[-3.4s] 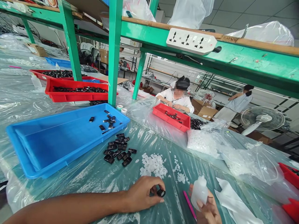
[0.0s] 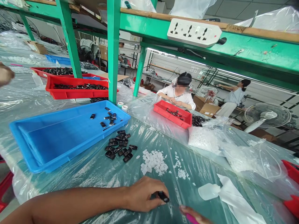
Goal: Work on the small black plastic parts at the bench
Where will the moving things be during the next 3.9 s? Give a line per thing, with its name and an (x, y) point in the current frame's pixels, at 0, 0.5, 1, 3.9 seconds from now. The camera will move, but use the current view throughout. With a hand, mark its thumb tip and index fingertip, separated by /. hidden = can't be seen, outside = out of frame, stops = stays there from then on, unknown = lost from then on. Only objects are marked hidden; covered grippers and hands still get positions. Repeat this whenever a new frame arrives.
small black plastic part: (162, 197) (162, 199) (162, 203) (159, 182)
left hand: (163, 203)/(170, 201) (164, 210)/(172, 204) (164, 214)/(171, 208) (166, 187)/(168, 193)

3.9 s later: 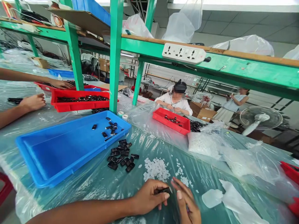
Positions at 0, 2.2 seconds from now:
right hand: (178, 190)/(172, 181) (177, 198)/(173, 194)

